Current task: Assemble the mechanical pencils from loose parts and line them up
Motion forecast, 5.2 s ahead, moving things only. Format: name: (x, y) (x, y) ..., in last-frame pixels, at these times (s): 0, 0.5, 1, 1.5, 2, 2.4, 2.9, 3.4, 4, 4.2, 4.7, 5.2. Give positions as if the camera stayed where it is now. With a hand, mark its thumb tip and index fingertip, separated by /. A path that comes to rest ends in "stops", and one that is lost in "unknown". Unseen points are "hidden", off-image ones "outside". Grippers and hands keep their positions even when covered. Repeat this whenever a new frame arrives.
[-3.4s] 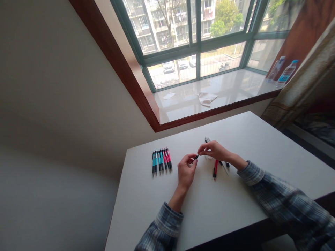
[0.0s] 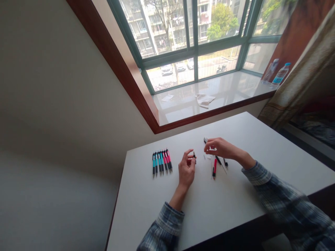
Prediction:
black pen grip section: (193, 156) (192, 163) (189, 164) (189, 163) (191, 164) (188, 162) (190, 163) (191, 162) (191, 162) (189, 162) (188, 161) (185, 162)
red pen barrel: (215, 167) (213, 169) (196, 158) (193, 155) (196, 156) (193, 154) (194, 154) (197, 155) (196, 155) (195, 154) (190, 152) (187, 153)
thin pen refill: hidden hidden hidden (210, 169) (210, 169) (210, 169) (210, 169) (210, 169) (210, 169) (210, 169) (208, 173) (205, 161)
small white plastic pen piece: (209, 158) (209, 158) (209, 158) (209, 158) (209, 158) (207, 158) (202, 150) (200, 144) (200, 149) hidden hidden hidden
left hand: (195, 158)/(194, 151) (198, 162)/(200, 161) (198, 160)/(200, 159) (196, 158)/(200, 157) (198, 159)/(201, 158) (196, 157)/(199, 155) (197, 157)/(199, 155) (198, 158)/(200, 158) (198, 158)/(199, 159) (197, 157)/(198, 157) (193, 156)/(196, 154) (190, 156)/(192, 153)
right hand: (205, 154)/(206, 154) (212, 168)/(214, 170) (196, 159)/(195, 159) (201, 152)/(199, 148) (199, 151)/(198, 149) (207, 160)/(204, 155) (204, 151)/(202, 152) (202, 147)/(199, 143) (201, 152)/(199, 149) (201, 150)/(199, 148) (208, 170)/(209, 173) (198, 155)/(195, 156)

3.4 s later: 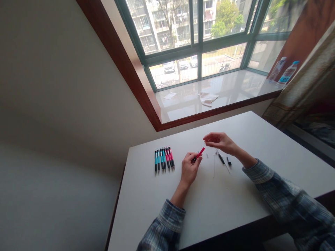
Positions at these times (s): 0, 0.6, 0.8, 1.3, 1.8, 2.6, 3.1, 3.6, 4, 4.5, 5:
black pen grip section: (194, 160) (195, 159) (193, 159) (191, 159) (189, 159) (193, 159) (187, 159) (189, 159) (192, 160) stops
red pen barrel: (201, 152) (201, 152) (199, 152) (194, 149) (191, 150) (198, 152) (190, 149) (194, 151) (198, 153) stops
thin pen refill: (214, 167) (214, 167) (214, 167) (212, 171) (209, 159) (205, 137) (190, 138) (197, 141) (203, 144) stops
small metal spring: (207, 155) (207, 155) (207, 155) (207, 155) (207, 155) (207, 155) (207, 155) (207, 156) (206, 135) (210, 134) (208, 137)
left hand: (202, 156)/(203, 155) (202, 156)/(203, 157) (201, 155)/(202, 154) (197, 153)/(199, 152) (194, 153)/(196, 151) (200, 156)/(201, 153) (195, 152)/(196, 150) (198, 154)/(198, 150) (201, 155)/(201, 152) stops
right hand: (206, 145)/(204, 141) (205, 150)/(203, 147) (206, 148)/(203, 146) (212, 168)/(213, 171) (202, 153)/(200, 154) (204, 139)/(201, 141) (204, 148)/(202, 147) (206, 158)/(206, 159) (208, 137)/(205, 135) (211, 136)/(211, 132) (210, 139)/(209, 135)

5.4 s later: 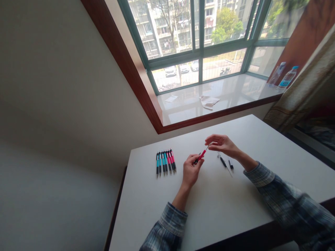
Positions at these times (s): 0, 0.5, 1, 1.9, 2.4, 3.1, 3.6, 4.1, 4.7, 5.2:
black pen grip section: (196, 162) (204, 150) (211, 138) (212, 139) (208, 145) stops
right hand: (209, 148)/(206, 142) (203, 152)/(201, 153) (216, 133)/(213, 133) (217, 134)/(215, 133) (212, 140)/(210, 139) (210, 145)/(209, 144) (209, 146)/(209, 146) stops

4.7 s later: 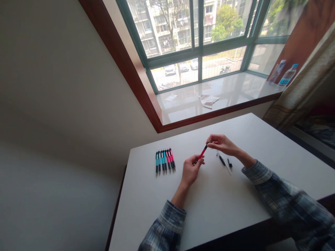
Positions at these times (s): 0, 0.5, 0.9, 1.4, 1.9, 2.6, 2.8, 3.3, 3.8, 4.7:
black pen grip section: (206, 146) (206, 146) (207, 144) (207, 144) (206, 144) (208, 138) (211, 136) (208, 138) (209, 138) (187, 157)
red pen barrel: (202, 153) (203, 153) (202, 152) (202, 152) (203, 151) (204, 148) (207, 146) (205, 148) (202, 148) (181, 152)
left hand: (204, 158)/(205, 156) (204, 158)/(205, 156) (204, 158)/(205, 156) (204, 157)/(206, 156) (203, 157)/(207, 157) (205, 158)/(209, 161) (205, 159)/(209, 159) (204, 159)/(207, 161) (196, 157)/(199, 164) (156, 156)/(159, 155)
right hand: (208, 146)/(206, 144) (207, 146)/(205, 144) (206, 148)/(205, 144) (206, 147)/(203, 145) (206, 148)/(202, 145) (207, 139)/(205, 140) (210, 136)/(208, 138) (207, 139)/(207, 143) (208, 139)/(207, 141) (187, 160)/(185, 158)

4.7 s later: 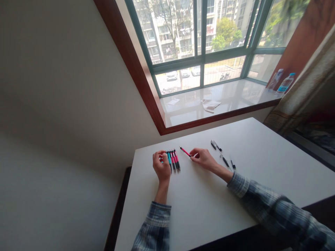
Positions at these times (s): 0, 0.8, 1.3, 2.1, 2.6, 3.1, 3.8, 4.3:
black pen grip section: (192, 157) (179, 167) (181, 163) stops
red pen barrel: (185, 152) (178, 156) stops
black pen grip section: (214, 146) (214, 146) (214, 146) (214, 146) (212, 144) (202, 156) (199, 154) (200, 153)
small metal cone tip: hidden hidden hidden hidden (212, 133) (209, 141) (204, 150) (204, 151)
left hand: (164, 154)/(166, 153) (168, 154)/(170, 154) (172, 156)/(175, 156) (209, 156)/(209, 153) (217, 148)/(212, 141) (203, 158)/(203, 152) (200, 156)/(201, 153) (201, 156)/(202, 153)
right hand: (192, 158)/(190, 157) (182, 163)/(179, 160) (199, 146)/(196, 146) (212, 137)/(209, 136) (214, 133)/(211, 132) (209, 141)/(209, 139) (206, 150)/(204, 149) (205, 150)/(204, 150)

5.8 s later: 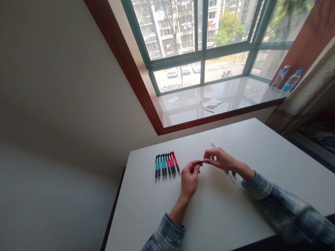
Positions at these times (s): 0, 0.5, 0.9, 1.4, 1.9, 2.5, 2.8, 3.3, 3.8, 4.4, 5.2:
black pen grip section: (199, 163) (201, 164) (200, 165) (193, 168) (191, 165) (190, 169) (188, 168) (190, 170) (191, 170) stops
gray pen barrel with black clip: (216, 150) (216, 150) (216, 150) (216, 150) (215, 148) (199, 163) (196, 168) (197, 171) (198, 171) (201, 167) (201, 167)
small white plastic pen piece: hidden hidden hidden hidden hidden hidden hidden (212, 149) (210, 145) (203, 155) hidden
left hand: (201, 165)/(202, 161) (203, 166)/(205, 163) (204, 167)/(204, 165) (201, 166)/(196, 167) (193, 166)/(194, 168) (200, 163)/(199, 163) (195, 163)/(196, 169) (196, 165)/(195, 173) (198, 166)/(196, 173) (203, 165)/(203, 169) (202, 165)/(202, 169)
right hand: (203, 160)/(206, 163) (202, 160)/(211, 164) (201, 161)/(212, 166) (216, 145)/(215, 144) (217, 148)/(215, 145) (200, 165)/(201, 162) (207, 152)/(206, 154) (215, 149)/(212, 151) (212, 147)/(211, 147) (206, 156)/(204, 153) (212, 147)/(210, 146)

